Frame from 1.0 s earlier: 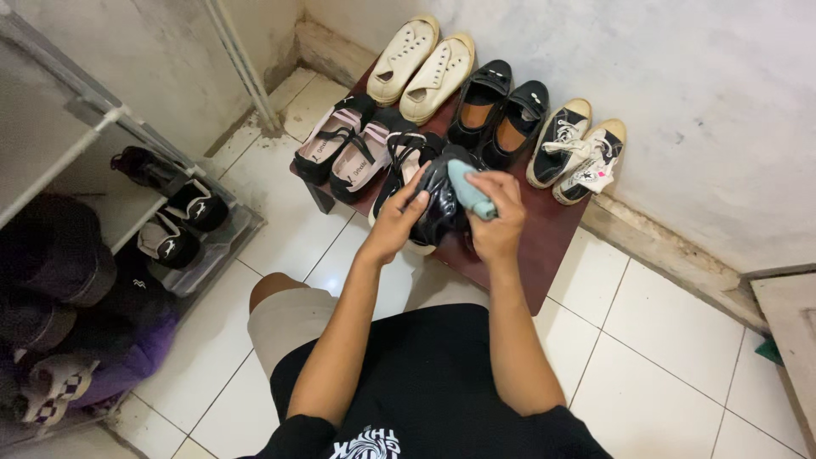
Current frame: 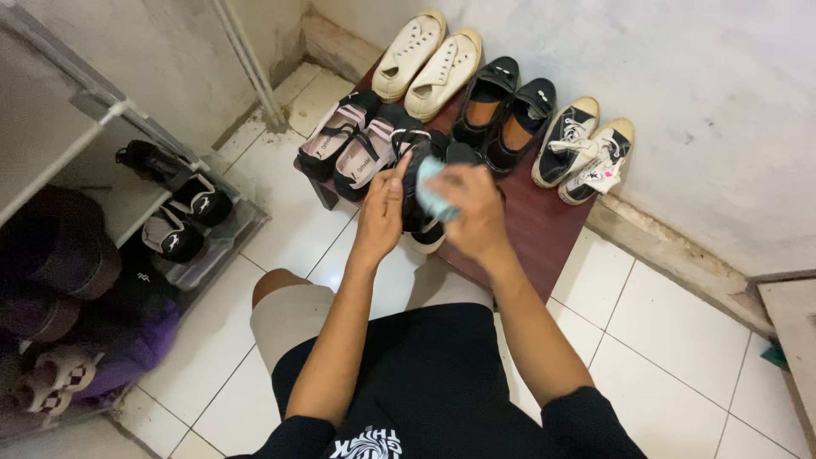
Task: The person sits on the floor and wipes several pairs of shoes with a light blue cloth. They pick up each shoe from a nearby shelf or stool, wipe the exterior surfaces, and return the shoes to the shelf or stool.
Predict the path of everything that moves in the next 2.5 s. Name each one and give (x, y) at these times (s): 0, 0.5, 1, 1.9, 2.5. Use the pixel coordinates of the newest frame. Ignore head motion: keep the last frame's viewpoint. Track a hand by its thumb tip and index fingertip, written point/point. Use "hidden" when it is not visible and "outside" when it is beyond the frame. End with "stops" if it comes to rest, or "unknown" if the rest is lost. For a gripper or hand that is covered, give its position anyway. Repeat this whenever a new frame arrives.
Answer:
black strappy shoe: (416, 191) (411, 196) (386, 170) (377, 163) (387, 180)
light blue cloth: (435, 190) (430, 165) (400, 232) (449, 193) (437, 211)
left hand: (398, 179)/(410, 157) (399, 187)/(408, 165) (351, 168)/(361, 140) (383, 190)/(323, 149) (374, 188)/(362, 151)
right hand: (444, 207)/(427, 185) (438, 182)/(420, 154) (415, 247)/(389, 232) (441, 213)/(440, 189) (431, 222)/(440, 199)

